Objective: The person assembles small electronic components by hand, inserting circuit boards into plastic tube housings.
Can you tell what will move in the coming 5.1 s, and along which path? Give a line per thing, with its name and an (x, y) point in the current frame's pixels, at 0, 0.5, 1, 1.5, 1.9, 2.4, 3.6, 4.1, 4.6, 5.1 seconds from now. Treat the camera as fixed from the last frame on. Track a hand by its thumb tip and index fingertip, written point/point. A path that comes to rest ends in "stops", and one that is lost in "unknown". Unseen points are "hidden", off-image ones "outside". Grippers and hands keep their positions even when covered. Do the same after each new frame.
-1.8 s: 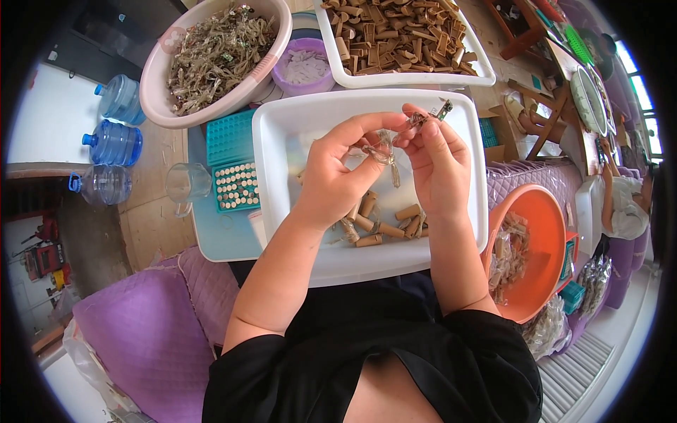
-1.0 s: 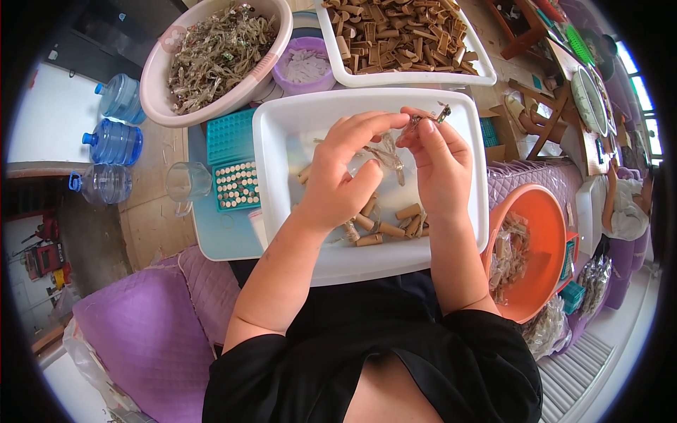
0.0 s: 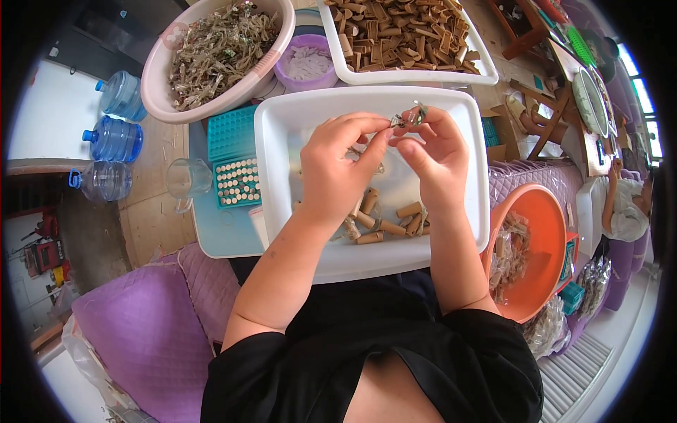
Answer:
small circuit board with bundled wire: (398, 122) (399, 124) (393, 117) (380, 108) (379, 105) (373, 101) (375, 102) (381, 105) (384, 107) (395, 117)
small circuit board with bundled wire: (419, 114) (444, 113) (435, 107) (402, 101) (403, 101) (400, 101) (396, 120) (407, 121) stops
left hand: (387, 135)/(385, 125) (388, 134)/(385, 126) (380, 125)/(383, 119) (367, 118)/(374, 111) (365, 114)/(367, 106) (364, 112)/(366, 106) (370, 114)/(372, 112) (373, 119)/(374, 117) (374, 120)/(376, 117) (390, 130)/(385, 124)
right hand: (399, 139)/(409, 118) (434, 120)/(425, 114) (427, 119)/(416, 114) (386, 139)/(384, 116) (371, 159)/(368, 135) (379, 153)/(385, 139) (401, 131)/(398, 118) (413, 125)/(403, 118) stops

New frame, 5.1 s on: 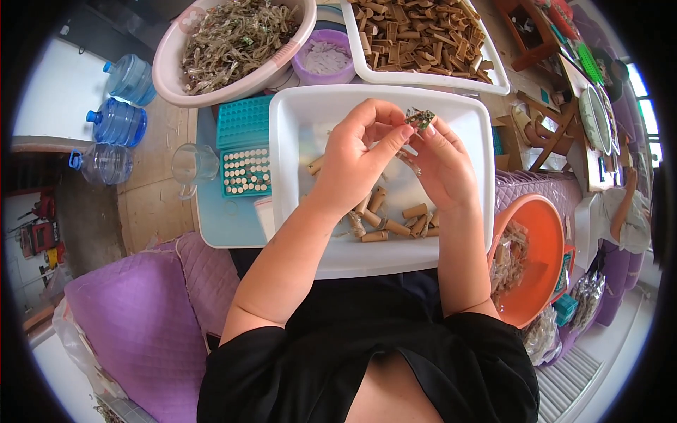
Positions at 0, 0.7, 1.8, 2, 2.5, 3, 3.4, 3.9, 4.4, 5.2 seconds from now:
small circuit board with bundled wire: (414, 117) (403, 116) (392, 108) (393, 111) (391, 107) (398, 109) (399, 110) (399, 112) (400, 110) (406, 115)
small circuit board with bundled wire: (425, 121) (428, 130) (438, 140) (436, 137) (440, 133) (419, 133) (411, 133) (411, 135) (413, 135) (411, 142)
left hand: (409, 130)/(403, 123) (405, 126)/(392, 113) (406, 119)/(408, 119) (402, 120)/(404, 123) (393, 121)/(405, 117) (396, 119)/(403, 116) (402, 125)/(409, 122) (402, 127)/(407, 120) (404, 125)/(412, 118) (409, 130)/(416, 125)
right hand: (431, 125)/(419, 124) (432, 139)/(423, 114) (442, 128)/(436, 147) (443, 125)/(437, 146) (445, 125)/(440, 138) (421, 136)/(430, 141) (414, 134)/(421, 140) (420, 125)/(416, 143) (423, 123)/(416, 143) (420, 124)/(412, 149)

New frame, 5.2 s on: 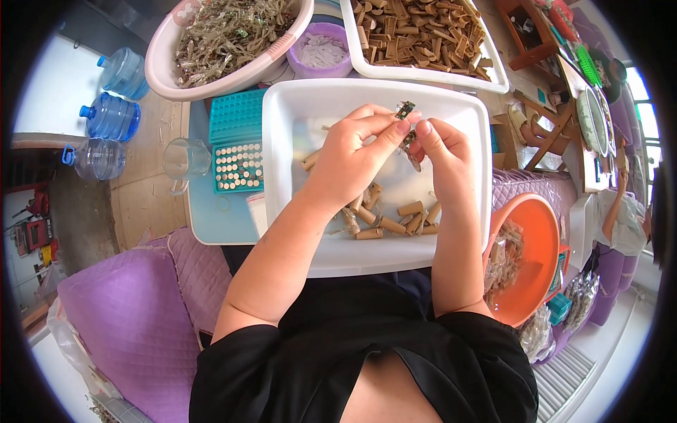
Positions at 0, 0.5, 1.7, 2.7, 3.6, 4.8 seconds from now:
small circuit board with bundled wire: (404, 110) (399, 104) (393, 114) (381, 105) (387, 107) (388, 106)
small circuit board with bundled wire: (408, 139) (407, 136) (408, 130) (419, 120) (440, 114) (426, 120)
left hand: (407, 126)/(414, 121) (401, 119)/(417, 119) (397, 121)/(416, 112) (400, 121)/(403, 107) (403, 121)/(403, 112) (395, 118)/(395, 101)
right hand: (418, 120)/(409, 146) (414, 132)/(413, 140) (414, 129)/(420, 126) (434, 121)/(425, 115) (432, 127)/(439, 102) (416, 134)/(429, 110)

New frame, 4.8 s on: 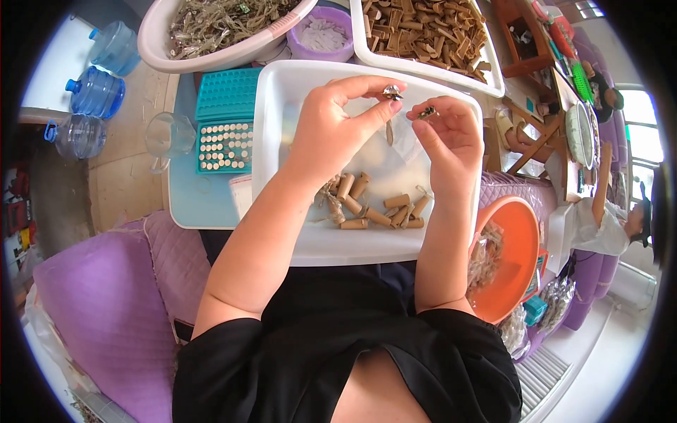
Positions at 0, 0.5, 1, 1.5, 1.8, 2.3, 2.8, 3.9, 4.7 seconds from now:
left hand: (398, 106)/(400, 89) (395, 103)/(392, 92) (393, 94)/(395, 86) (396, 101)/(398, 93) (395, 104)/(398, 95) (397, 104)/(398, 94) (396, 102)/(398, 93) (397, 111)/(392, 100) (394, 107)/(390, 96)
right hand: (416, 125)/(431, 103) (422, 119)/(436, 98) (430, 120)/(440, 97) (429, 122)/(440, 98) (431, 122)/(442, 98) (434, 120)/(445, 97) (424, 123)/(438, 99) (423, 129)/(433, 110) (419, 130)/(426, 116)

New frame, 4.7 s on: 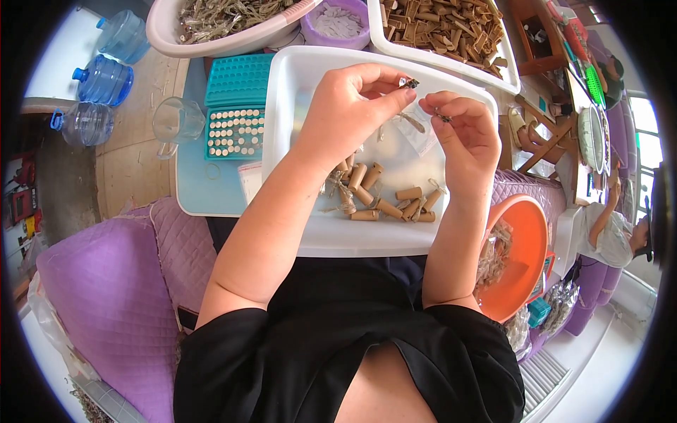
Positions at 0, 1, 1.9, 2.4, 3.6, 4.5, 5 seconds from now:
small circuit board with bundled wire: (408, 84) (381, 55) (384, 58) (399, 85) (358, 87) (363, 105) (370, 119)
small circuit board with bundled wire: (442, 117) (455, 122) (440, 111) (439, 110) (444, 111) (466, 106) (460, 106)
left hand: (411, 97)/(407, 86) (388, 64)/(397, 66) (402, 77)/(398, 62) (420, 103)/(419, 85) (357, 44)/(360, 43) (373, 48)/(374, 49) (382, 53)/(386, 56)
right hand: (435, 122)/(443, 108) (447, 128)/(464, 119) (431, 115)/(440, 105) (429, 115)/(434, 103) (434, 116)/(441, 101) (466, 112)/(463, 94) (470, 107)/(461, 96)

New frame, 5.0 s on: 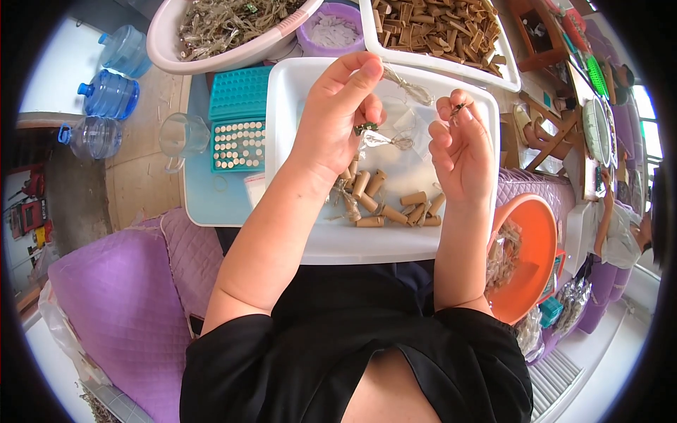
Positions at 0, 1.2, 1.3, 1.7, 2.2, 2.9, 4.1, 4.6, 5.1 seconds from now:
small circuit board with bundled wire: (366, 128) (354, 113) (352, 112) (350, 109) (355, 113) (355, 112) (387, 60) (385, 60) (382, 59)
small circuit board with bundled wire: (457, 109) (414, 88) (394, 92) (400, 80) (406, 78) (410, 76) (418, 65) stops
left hand: (373, 62)/(379, 64) (346, 50)/(351, 54) (341, 48)/(347, 51) (337, 48)/(345, 51) (345, 50)/(353, 52) (349, 51)/(351, 52) (386, 70)/(380, 50) (384, 71)/(377, 51) (382, 71)/(374, 51)
right hand: (467, 110)/(457, 99) (404, 133)/(395, 125) (404, 131)/(395, 126) (410, 127)/(401, 128) (414, 130)/(403, 129) (413, 129)/(403, 130) (433, 120)/(419, 126) unknown

